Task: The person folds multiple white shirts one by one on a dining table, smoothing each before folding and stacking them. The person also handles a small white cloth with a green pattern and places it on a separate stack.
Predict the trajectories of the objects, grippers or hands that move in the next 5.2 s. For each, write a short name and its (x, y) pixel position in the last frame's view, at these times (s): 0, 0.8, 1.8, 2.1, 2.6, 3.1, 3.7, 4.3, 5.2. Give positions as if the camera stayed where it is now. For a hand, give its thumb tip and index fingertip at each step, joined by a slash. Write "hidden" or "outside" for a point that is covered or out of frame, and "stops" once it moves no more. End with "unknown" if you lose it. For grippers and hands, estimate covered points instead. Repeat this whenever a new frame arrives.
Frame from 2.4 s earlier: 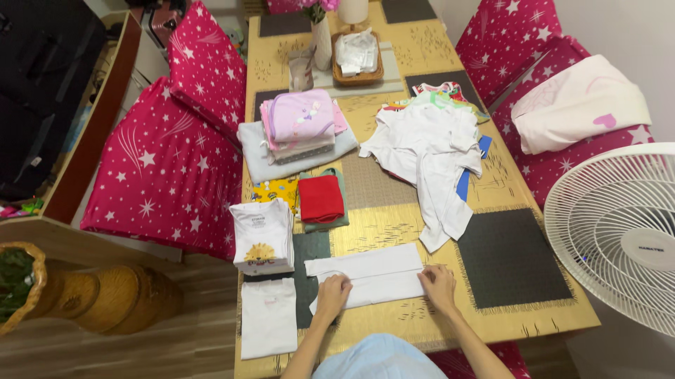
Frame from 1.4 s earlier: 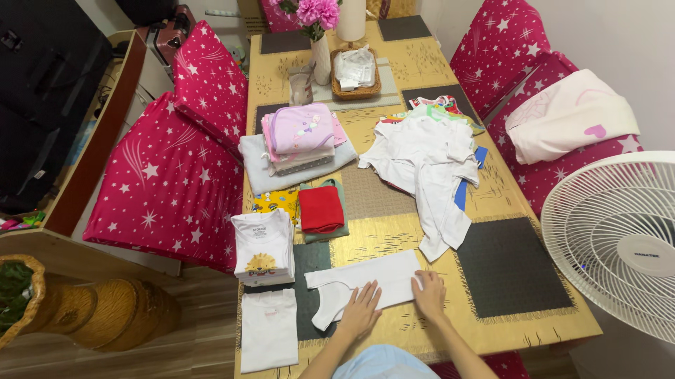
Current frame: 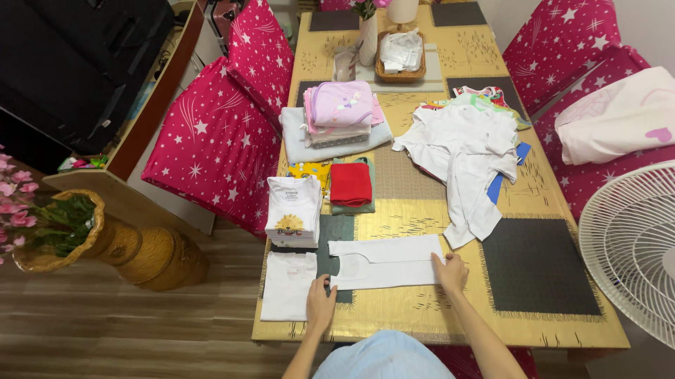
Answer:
white sleeveless shirt: (387, 263) (393, 266) (354, 261) (359, 261) (357, 262) (356, 263) (334, 257) (296, 275) (290, 275)
left hand: (334, 287)/(326, 277) (339, 259)/(342, 255) (344, 261)/(338, 250) (357, 272)/(354, 243) (360, 279)/(353, 247) (354, 277)/(350, 253) (330, 233)/(358, 255) (295, 263)/(307, 253) (283, 274)/(278, 256)
right hand: (431, 253)/(449, 254) (437, 251)/(440, 253) (376, 265)/(379, 256) (354, 262)/(356, 243) (377, 250)/(389, 233) (381, 263)/(401, 252) (341, 282)/(338, 268) (326, 277)/(336, 253) (317, 287)/(321, 254)

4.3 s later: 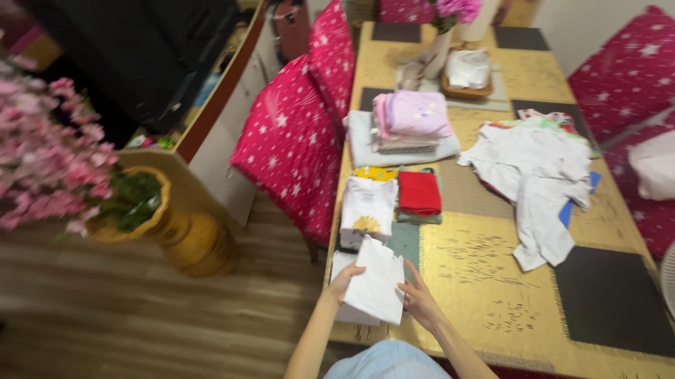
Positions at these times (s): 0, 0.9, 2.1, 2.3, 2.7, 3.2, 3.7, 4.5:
white sleeveless shirt: (376, 281) (360, 281) (361, 286) (359, 286) (353, 291) stops
white sleeveless shirt: (542, 219) (542, 219) (542, 219) (542, 219) (542, 219) (544, 224) (551, 224) (552, 276)
left hand: (365, 269)/(375, 260) (344, 278)/(338, 259) (360, 304)/(344, 263) (360, 304)/(343, 262) (373, 281)/(363, 258) (468, 274)/(468, 248) (506, 261)/(510, 231) (546, 236)/(543, 221)
right hand: (400, 287)/(406, 264) (380, 296)/(383, 263) (366, 313)/(377, 268) (364, 313)/(377, 268) (403, 275)/(419, 243) (515, 268)/(525, 260) (536, 257)/(542, 249) (591, 218)/(589, 205)

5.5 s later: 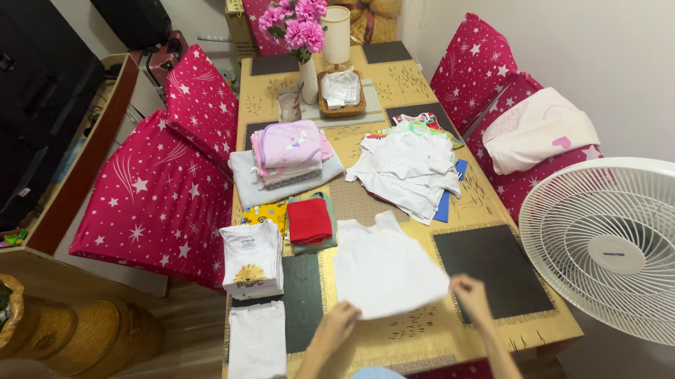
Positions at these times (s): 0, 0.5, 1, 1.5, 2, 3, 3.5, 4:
white sleeveless shirt: (384, 268) (389, 272) (390, 296) (360, 263) (360, 308) (357, 300) stops
left hand: (353, 320)/(357, 315) (377, 313)/(379, 298) (352, 282)/(349, 274) (317, 257)/(312, 252) (338, 356)/(340, 350) (332, 334)/(327, 324) (299, 342)/(296, 332) (360, 359)/(360, 328)
right hand: (450, 283)/(447, 286) (386, 314)/(388, 288) (404, 268)/(403, 268) (429, 242)/(425, 235) (425, 333)/(419, 324) (418, 309)/(422, 306) (421, 314)/(426, 306) (367, 350)/(368, 323)

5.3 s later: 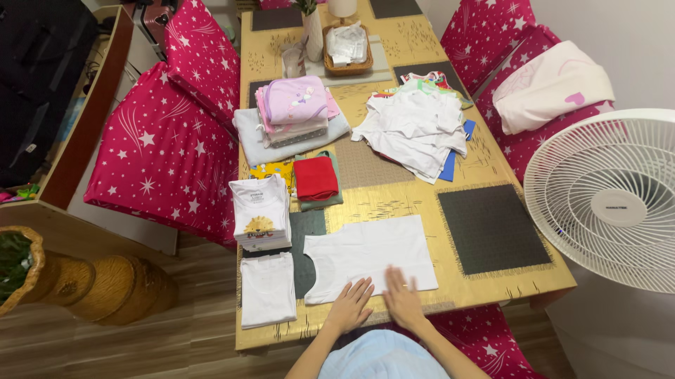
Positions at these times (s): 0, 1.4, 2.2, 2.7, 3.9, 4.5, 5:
white sleeveless shirt: (370, 258) (369, 257) (372, 257) (373, 258) (379, 259) (379, 257) (380, 268)
left hand: (372, 311)/(371, 286) (362, 298)/(361, 275) (365, 299)/(363, 274) (366, 300)/(364, 273) (351, 247)/(352, 234) (352, 229)/(352, 225) (353, 268)/(355, 265)
right hand: (384, 290)/(389, 267) (400, 286)/(411, 263) (398, 296)/(406, 270) (415, 292)/(424, 268) (420, 249)/(420, 228) (422, 222)/(420, 218) (434, 259)/(433, 255)

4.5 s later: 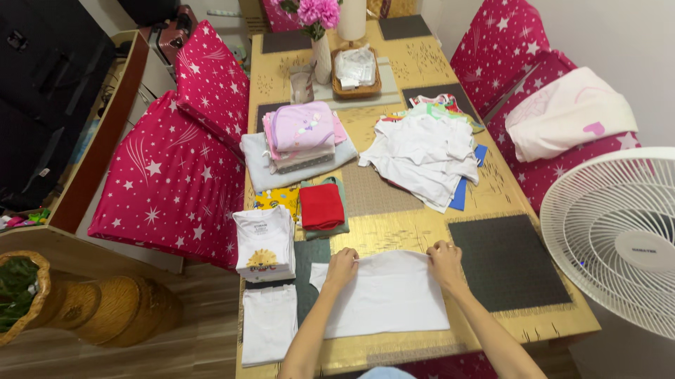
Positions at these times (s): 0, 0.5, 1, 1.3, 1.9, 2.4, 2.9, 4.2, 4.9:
white sleeveless shirt: (385, 294) (386, 307) (385, 305) (384, 309) (381, 308) (378, 310) (381, 308) (378, 311) (399, 304)
left hand: (356, 262)/(357, 258) (357, 305)/(360, 302) (355, 307)/(359, 302) (375, 303)/(373, 283) (368, 306)/(363, 284) (352, 296)/(340, 275) (369, 305)/(365, 283) (333, 297)/(324, 278) (320, 289)/(317, 278)
right hand: (430, 257)/(428, 253) (444, 298)/(442, 294) (445, 303)/(442, 297) (403, 301)/(403, 280) (415, 297)/(426, 275) (401, 296)/(412, 273) (405, 296)/(413, 274) (421, 297)/(442, 280) (450, 293)/(455, 289)

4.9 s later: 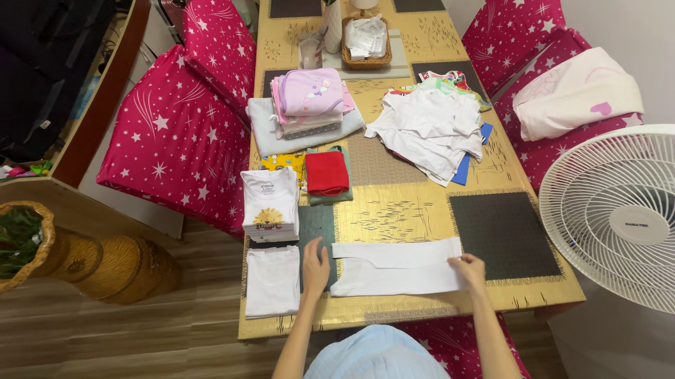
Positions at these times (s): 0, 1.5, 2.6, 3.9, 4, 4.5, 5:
white sleeveless shirt: (398, 267) (366, 267) (277, 272) (272, 273) (275, 274) stops
left hand: (323, 249)/(320, 238) (357, 263)/(352, 261) (267, 259)/(276, 247) (268, 296)/(263, 272) (272, 302)/(266, 277) (271, 285)/(262, 261) (271, 284)/(257, 244)
right hand: (448, 258)/(452, 255) (387, 266)/(402, 254) (301, 269)/(306, 245) (290, 293)/(296, 268) (289, 301)/(297, 274) (286, 288)/(301, 257) (289, 271)/(302, 240)

